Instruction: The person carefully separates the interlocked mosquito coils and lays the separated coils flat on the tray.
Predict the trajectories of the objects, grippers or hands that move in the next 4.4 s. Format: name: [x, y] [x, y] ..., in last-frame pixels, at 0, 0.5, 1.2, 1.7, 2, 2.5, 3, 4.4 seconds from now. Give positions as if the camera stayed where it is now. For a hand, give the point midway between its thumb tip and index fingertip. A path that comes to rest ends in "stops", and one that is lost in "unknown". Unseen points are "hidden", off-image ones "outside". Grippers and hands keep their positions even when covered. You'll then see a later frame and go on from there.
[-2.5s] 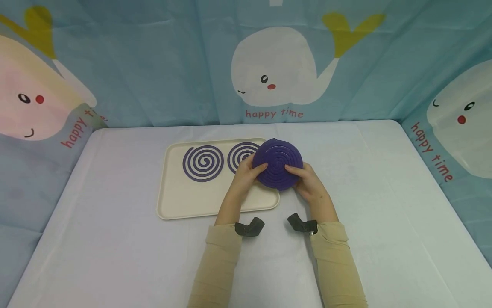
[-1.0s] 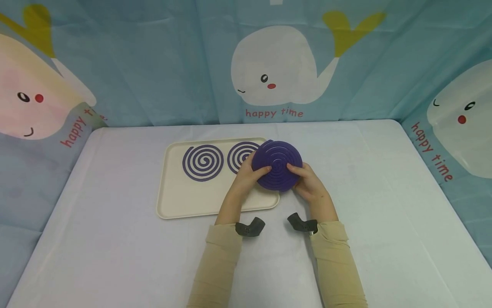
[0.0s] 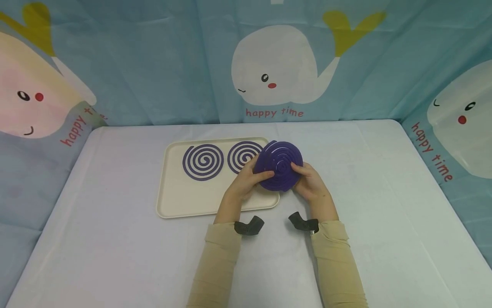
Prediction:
left hand: [270, 161] [265, 159] [259, 159] [255, 158] [255, 157] [252, 156] [254, 157] [259, 166]
right hand: [282, 161] [284, 160] [287, 160] [289, 157] [291, 156] [284, 162] stops

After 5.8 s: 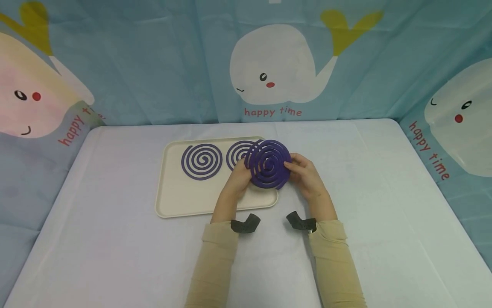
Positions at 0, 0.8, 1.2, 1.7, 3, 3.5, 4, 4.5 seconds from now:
purple spiral mosquito coil: [266, 163] [264, 162] [265, 163] [260, 159] [256, 160] [213, 187] [195, 195] [195, 193]
purple spiral mosquito coil: [271, 164] [270, 162] [271, 165] [266, 159] [266, 160] [256, 182] [249, 190] [248, 192]
left hand: [260, 165] [257, 162] [255, 162] [251, 157] [249, 159] [200, 172] [183, 182] [176, 176]
right hand: [280, 163] [282, 164] [277, 170] [279, 164] [278, 162] [263, 180] [257, 186] [262, 181]

